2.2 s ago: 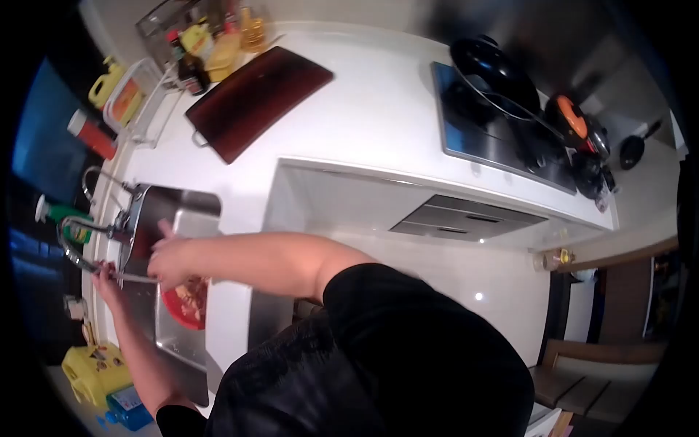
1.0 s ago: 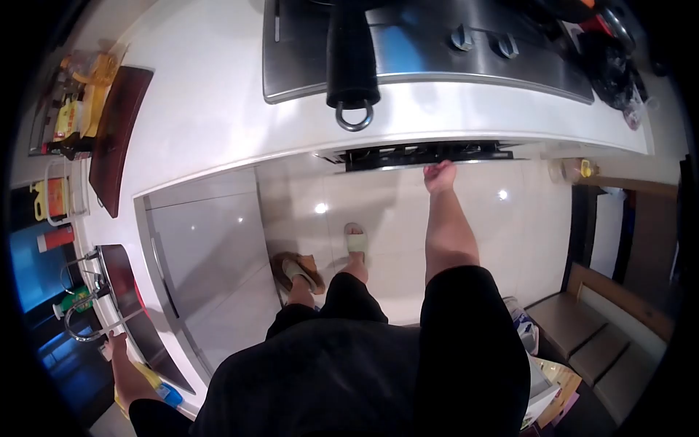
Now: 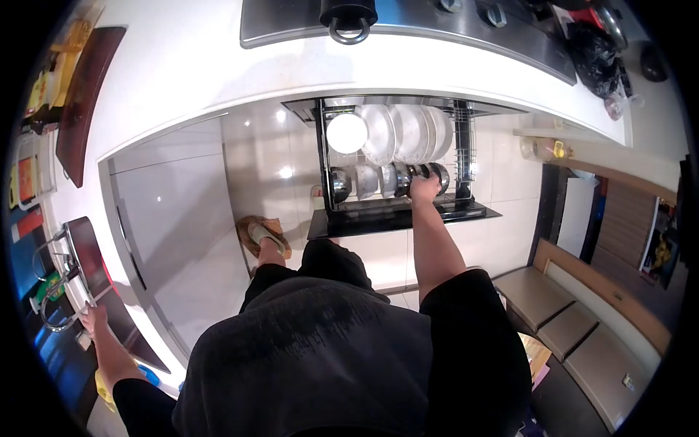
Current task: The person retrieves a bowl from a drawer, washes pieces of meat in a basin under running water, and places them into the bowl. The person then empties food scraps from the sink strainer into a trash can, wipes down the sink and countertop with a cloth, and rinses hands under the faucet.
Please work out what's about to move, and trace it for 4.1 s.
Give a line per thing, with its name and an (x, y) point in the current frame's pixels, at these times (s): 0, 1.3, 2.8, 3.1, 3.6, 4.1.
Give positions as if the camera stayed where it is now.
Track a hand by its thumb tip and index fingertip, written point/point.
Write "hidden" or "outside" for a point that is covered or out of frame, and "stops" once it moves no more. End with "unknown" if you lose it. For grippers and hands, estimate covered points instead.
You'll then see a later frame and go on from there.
black drawer with plate rack: (399, 212) (391, 204) (373, 91) stops
black drawer with pots and bowls: (395, 117) (395, 117) (395, 117) (409, 109) (408, 107) (392, 165)
left hand: (102, 311)/(89, 300) (110, 297)/(101, 299) unknown
right hand: (418, 177)/(433, 175) (426, 188)/(409, 182) (385, 119)/(373, 118) (398, 108)/(383, 110) (401, 109)/(382, 107) (389, 159)/(383, 163)

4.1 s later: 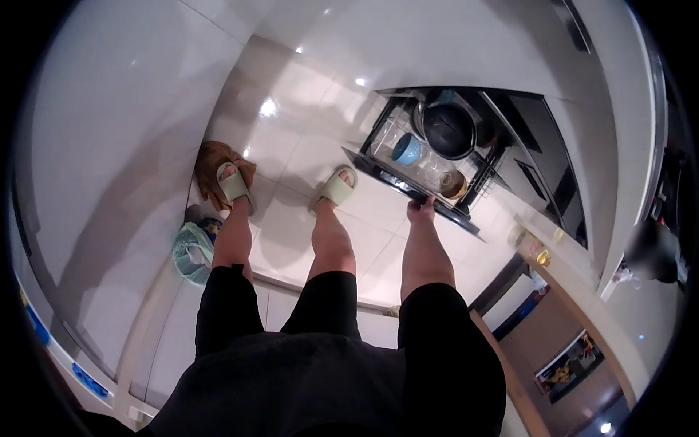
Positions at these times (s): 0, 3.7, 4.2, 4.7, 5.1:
black drawer with pots and bowls: (415, 188) (397, 199) (397, 199) (413, 174) (322, 277)
white bowl with dark rim: hidden (434, 147) (379, 229) (385, 197) (180, 264)
right hand: (435, 195)/(426, 193) (434, 164)/(439, 160) (386, 238)/(394, 227) (396, 199)/(407, 189) (230, 284)/(235, 230)

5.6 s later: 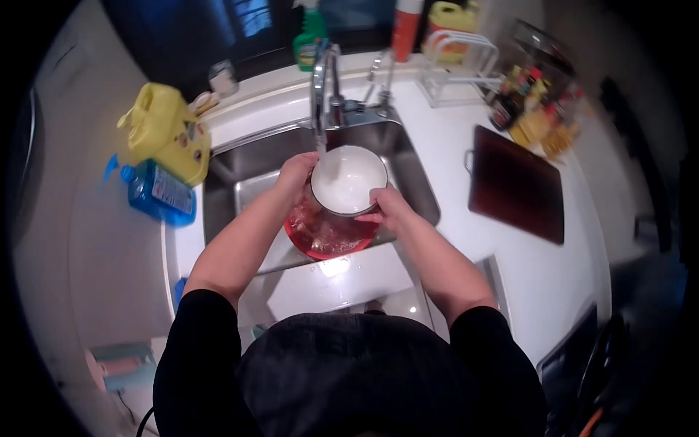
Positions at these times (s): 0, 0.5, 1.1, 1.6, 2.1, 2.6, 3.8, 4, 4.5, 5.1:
white bowl with dark rim: (348, 180) (312, 178) (352, 176) (436, 136) (441, 140) stops
left hand: (314, 161)/(323, 157) (277, 194)/(289, 188) (335, 185)/(344, 185) (333, 233)/(335, 219) (331, 199)/(329, 196) (316, 176)/(325, 179) (302, 166)/(320, 168) (298, 167)/(313, 167) (304, 165)/(321, 161) (315, 179)/(326, 180)
right hand: (371, 201)/(368, 183) (340, 177)/(327, 174) (369, 192)/(365, 154) (450, 150)/(449, 147) (431, 161)/(450, 154) (329, 171)/(320, 175) (336, 191)/(319, 195) (338, 173)/(325, 172) (315, 168)/(320, 165) (336, 173)/(329, 166)

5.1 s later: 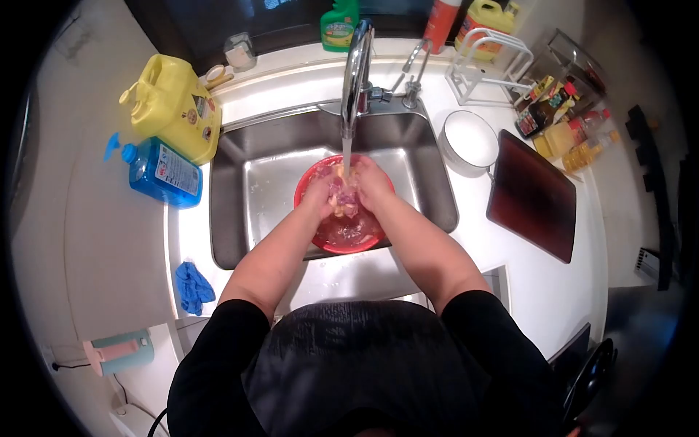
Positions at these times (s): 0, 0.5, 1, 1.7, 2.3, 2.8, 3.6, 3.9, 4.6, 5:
small pink meat piece: hidden (356, 181) (343, 174) (359, 185) (453, 130) (466, 147) stops
left hand: (333, 168)/(345, 170) (340, 192)/(344, 179) (341, 208)/(344, 193) (333, 184)/(344, 180) (348, 169)/(357, 171) (347, 187)/(353, 188) (333, 183)/(340, 183) (329, 176)/(344, 182) (312, 166)/(316, 167) (349, 190)/(355, 196)
right hand: (358, 165)/(350, 156) (355, 165)/(347, 157) (335, 161)/(335, 160) (356, 184)/(355, 177) (437, 142)/(441, 125) (355, 176)/(358, 173) (364, 169)/(357, 162) (365, 168)/(362, 162) (368, 196)/(367, 202) (367, 159)/(366, 165)

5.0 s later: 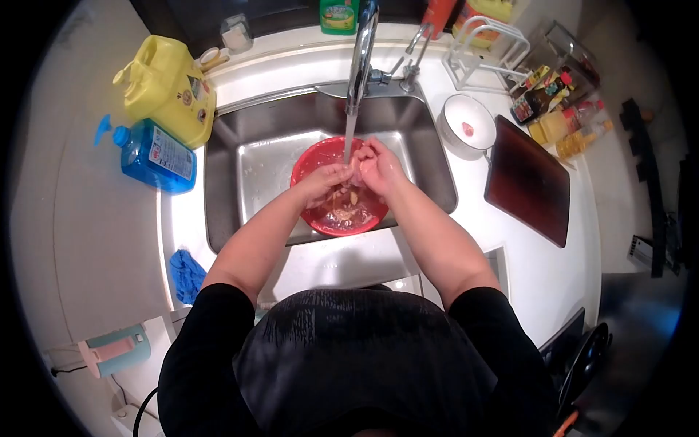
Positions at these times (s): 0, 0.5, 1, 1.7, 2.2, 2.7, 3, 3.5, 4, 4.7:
pink meat piece: (356, 162) (340, 154) (364, 156) (457, 123) stops
meat piece with yellow skin: hidden hidden hidden (346, 157) (344, 162) (344, 169) (345, 168) (359, 163) (339, 154) (394, 176)
left hand: (351, 169)/(356, 176) (324, 149)/(332, 152) (351, 149)/(359, 143) (341, 160)/(359, 137) (338, 165)/(349, 163) (338, 161)/(341, 162) (342, 160)/(343, 161) (343, 160)/(349, 158) (318, 147)/(327, 145) (340, 217)/(335, 195)
right hand: (369, 138)/(368, 145) (347, 148)/(341, 140) (357, 161)/(354, 154) (384, 150)/(380, 117) (352, 165)/(346, 160) (349, 164)/(349, 171) (344, 166)/(352, 171) (363, 139)/(355, 150) (340, 141)/(340, 138) (393, 175)/(386, 170)

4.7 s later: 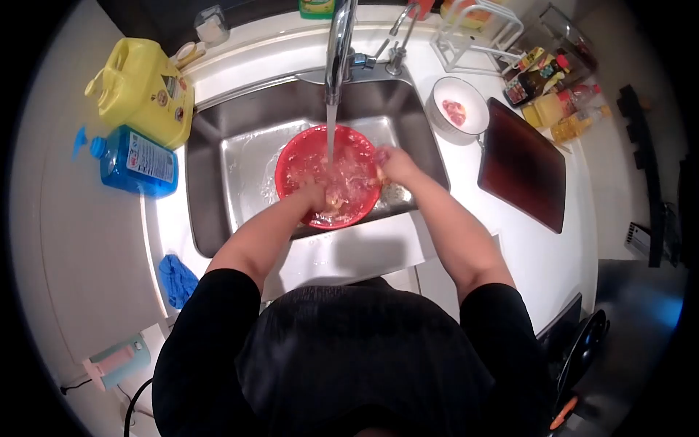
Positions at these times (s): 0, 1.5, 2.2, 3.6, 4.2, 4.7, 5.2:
meat piece with yellow skin: (381, 166) (462, 115) stops
meat piece with yellow skin: hidden (335, 149) (342, 156) (357, 127) (347, 144) (336, 173) (340, 163)
pink meat piece: hidden hidden hidden hidden (318, 200) (313, 154) (309, 142)
left hand: (328, 209)/(322, 186) (320, 151)/(327, 162) (323, 155)/(315, 160) (319, 159)/(320, 167) (303, 212)/(308, 202) (316, 148)/(321, 151) (304, 116)/(321, 128)
right hand: (380, 164)/(373, 158) (337, 141)/(334, 146) (345, 148)/(345, 152) (360, 110)/(353, 118) (341, 124)/(344, 129) (330, 164)/(324, 149) (341, 144)/(333, 147)

